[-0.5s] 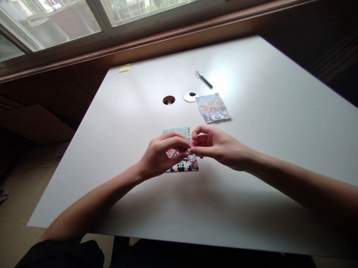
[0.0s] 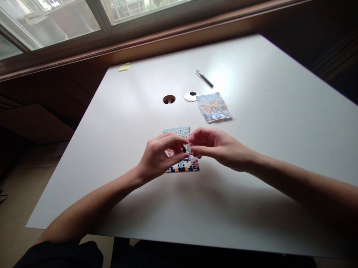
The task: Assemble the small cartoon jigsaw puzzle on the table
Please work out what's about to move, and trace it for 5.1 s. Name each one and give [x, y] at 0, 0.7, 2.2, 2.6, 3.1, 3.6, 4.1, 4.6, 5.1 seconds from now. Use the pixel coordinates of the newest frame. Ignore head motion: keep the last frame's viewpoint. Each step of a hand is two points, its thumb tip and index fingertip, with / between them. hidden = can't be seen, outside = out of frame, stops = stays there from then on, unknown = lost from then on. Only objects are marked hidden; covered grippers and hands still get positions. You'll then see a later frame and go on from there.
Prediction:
light blue jigsaw piece: [189, 149] [178, 161] [170, 162] [169, 162] [170, 161] [177, 161] stops
dark blue jigsaw piece: hidden [207, 141] [207, 141] [207, 141] [207, 141] [207, 141] [207, 140] [198, 145] [193, 153]
left hand: [188, 156]/[189, 145] [180, 167]/[178, 157] [165, 171]/[173, 166] [165, 171]/[172, 168] [167, 176]/[176, 167] [167, 175]/[174, 168] [167, 171]/[173, 167] stops
right hand: [192, 151]/[192, 146] [187, 161]/[186, 163] [181, 161]/[180, 163] [183, 164]/[178, 165] [188, 166]/[181, 167] [189, 171]/[180, 167] [212, 140]/[213, 141] [201, 147]/[194, 147] [198, 154]/[189, 155]

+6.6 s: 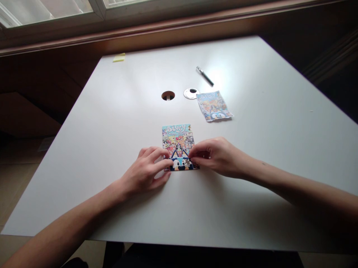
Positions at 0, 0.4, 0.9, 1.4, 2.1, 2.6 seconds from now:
left hand: [167, 171]/[173, 166] [167, 171]/[173, 166] [167, 171]/[173, 165] [167, 171]/[173, 166] [202, 155]/[190, 127] [188, 143]/[183, 120]
right hand: [194, 158]/[192, 162] [192, 159]/[191, 162] [193, 160]/[191, 163] [191, 160]/[193, 160] [205, 126]/[210, 127] [192, 143]/[188, 125]

